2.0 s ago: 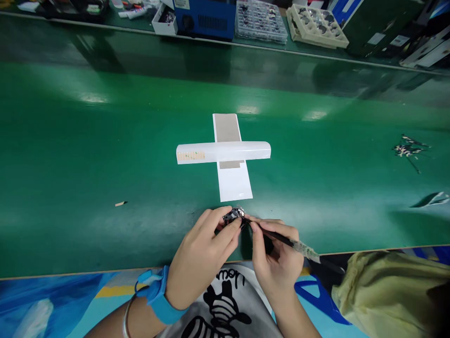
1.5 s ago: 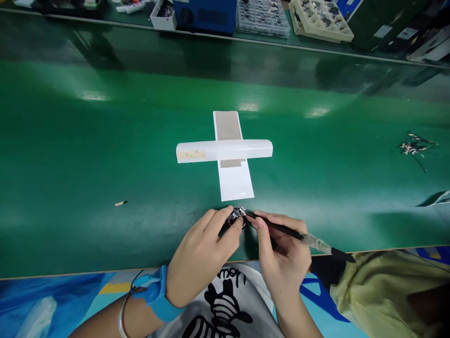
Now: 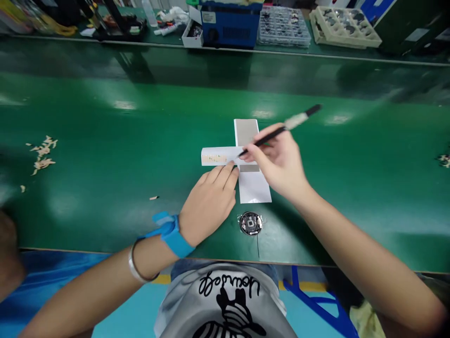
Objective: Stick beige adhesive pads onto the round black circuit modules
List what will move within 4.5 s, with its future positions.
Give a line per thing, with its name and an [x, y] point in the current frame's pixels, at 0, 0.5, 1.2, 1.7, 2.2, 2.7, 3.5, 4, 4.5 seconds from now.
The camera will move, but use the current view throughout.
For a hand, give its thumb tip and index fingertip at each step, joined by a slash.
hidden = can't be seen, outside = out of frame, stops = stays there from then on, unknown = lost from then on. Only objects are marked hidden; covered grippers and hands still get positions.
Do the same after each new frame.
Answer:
black tweezers with taped handle: [278, 131] [252, 135] [318, 233] [314, 238] [314, 238] [312, 237] [321, 238] [338, 221] [332, 211]
round black circuit module: [250, 223] [250, 223] [251, 223] [253, 222] [252, 222] [252, 221] [249, 221] [235, 100] [244, 93]
left hand: [235, 191]/[239, 173] [233, 188]/[238, 173] [249, 234]/[257, 209] [257, 232]/[253, 223] [255, 231]/[253, 229] [256, 232]/[256, 225] [251, 234]/[246, 223] [251, 75]/[242, 83] [183, 325]/[203, 315]
right hand: [247, 146]/[261, 139] [232, 143]/[242, 139] [279, 223]/[285, 225] [274, 226]/[279, 226] [273, 226]/[279, 227] [274, 225]/[280, 225] [283, 226]/[292, 227] [303, 207]/[305, 209] [313, 203]/[302, 199]

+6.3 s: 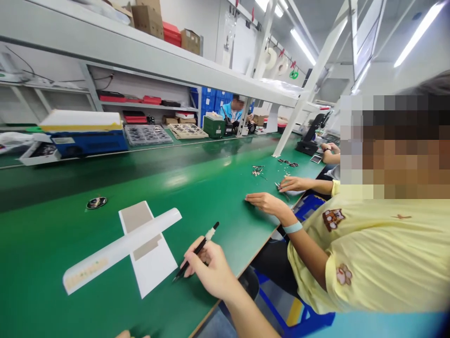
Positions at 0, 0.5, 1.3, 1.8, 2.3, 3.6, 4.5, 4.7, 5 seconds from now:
black tweezers with taped handle: [198, 250] [230, 218] [164, 296] [173, 215] [175, 223] [180, 223] stops
round black circuit module: hidden [248, 203] [157, 318] [157, 318] [157, 318] hidden hidden hidden hidden
right hand: [185, 251]/[187, 257] [225, 228]/[224, 222] outside/[172, 310] [160, 220]/[168, 226] [158, 240]/[169, 233] stops

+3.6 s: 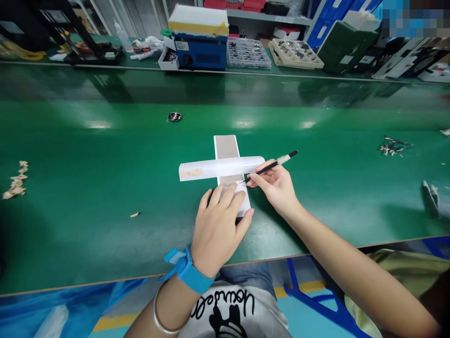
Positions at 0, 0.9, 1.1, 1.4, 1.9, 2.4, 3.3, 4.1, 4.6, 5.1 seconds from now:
black tweezers with taped handle: [270, 167] [270, 166] [269, 166] [269, 167] [294, 174] [297, 233] [290, 239] [290, 242] [296, 246] [294, 244]
left hand: [249, 209]/[247, 195] [250, 207]/[248, 196] [249, 207]/[247, 196] [249, 207]/[248, 196] [234, 238]/[240, 206] [234, 233]/[243, 232] [230, 230]/[236, 234] [232, 232]/[238, 233] [235, 238]/[241, 228] [235, 237]/[242, 222]
right hand: [248, 173]/[258, 171] [249, 174]/[259, 170] [247, 174]/[257, 170] [247, 175]/[257, 172] [268, 179]/[280, 173] [263, 229]/[273, 225] [255, 229]/[260, 227] [254, 233]/[265, 228] stops

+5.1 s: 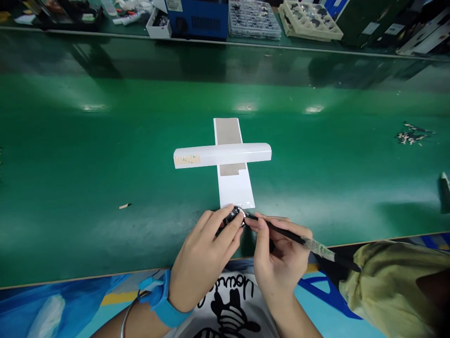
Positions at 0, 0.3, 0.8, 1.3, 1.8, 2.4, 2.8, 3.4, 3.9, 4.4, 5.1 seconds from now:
black tweezers with taped handle: [301, 241] [328, 203] [225, 130] [226, 130] [296, 211] [294, 212] [292, 212] [294, 215] [347, 202] [324, 194] [299, 195]
round black circuit module: [234, 218] [239, 221] [237, 219] [237, 219] [237, 219] [237, 219] [237, 218] [237, 219] [223, 135] [170, 82] [170, 82]
left hand: [235, 231]/[243, 215] [240, 231]/[245, 204] [209, 194]/[202, 168] [206, 193]/[203, 168] [237, 235]/[239, 201] [237, 228]/[237, 221] [239, 228]/[241, 226] [236, 226]/[239, 209] [225, 148]/[216, 121] [219, 60]/[213, 45] [253, 258]/[222, 269]
right hand: [258, 225]/[271, 223] [269, 197]/[286, 191] [202, 144]/[215, 136] [202, 138]/[217, 133] [264, 211]/[277, 208] [260, 212]/[271, 209] [259, 213]/[267, 210] [258, 215]/[265, 213] [307, 193]/[320, 196] [295, 190]/[298, 190] [278, 196]/[279, 193]

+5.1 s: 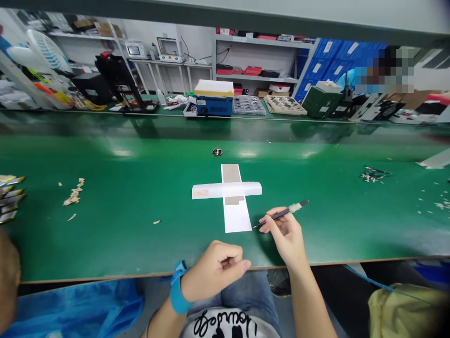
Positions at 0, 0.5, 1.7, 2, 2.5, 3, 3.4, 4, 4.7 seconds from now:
black tweezers with taped handle: [281, 214] [281, 215] [280, 215] [280, 215] [321, 206] [321, 200] [241, 229] [264, 186] [261, 188]
round black circuit module: hidden hidden hidden hidden hidden [302, 209] [234, 239] [238, 241] [238, 241]
left hand: [249, 262]/[226, 270] [249, 267]/[227, 272] [243, 253]/[240, 261] [240, 264]/[236, 270] [245, 257]/[228, 272] [243, 257]/[229, 274] [224, 227]/[229, 215] [238, 220]/[245, 210] [238, 219]/[246, 210]
right hand: [266, 215]/[269, 214] [265, 217]/[268, 216] [264, 217]/[267, 216] [264, 217]/[267, 216] [311, 212]/[309, 204] [297, 211]/[307, 208] [226, 252]/[244, 240] [249, 189]/[254, 192] [246, 190]/[253, 192]

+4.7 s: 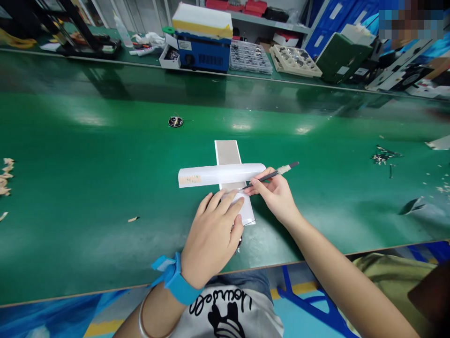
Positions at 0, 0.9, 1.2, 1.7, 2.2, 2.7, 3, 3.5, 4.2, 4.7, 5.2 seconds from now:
black tweezers with taped handle: [269, 176] [271, 177] [268, 177] [270, 178] [283, 175] [306, 233] [307, 267] [291, 276] stops
round black circuit module: [238, 244] [238, 244] [238, 244] [238, 244] [238, 244] [230, 239] [231, 240] [236, 240] stops
left hand: [239, 214]/[247, 200] [238, 214]/[247, 201] [237, 214]/[247, 201] [238, 214]/[246, 201] [241, 220]/[239, 197] [235, 251]/[246, 240] [236, 247]/[244, 247] [231, 242]/[238, 245] [231, 243]/[239, 244] [234, 252]/[241, 244] [234, 250]/[241, 237]
right hand: [249, 179]/[257, 179] [252, 179]/[260, 178] [250, 181]/[257, 180] [251, 181]/[259, 181] [263, 176]/[270, 175] [278, 228]/[281, 227] [270, 250]/[279, 252] [259, 255]/[266, 256] [256, 253]/[261, 252] [255, 255]/[259, 253] [255, 251]/[261, 248]

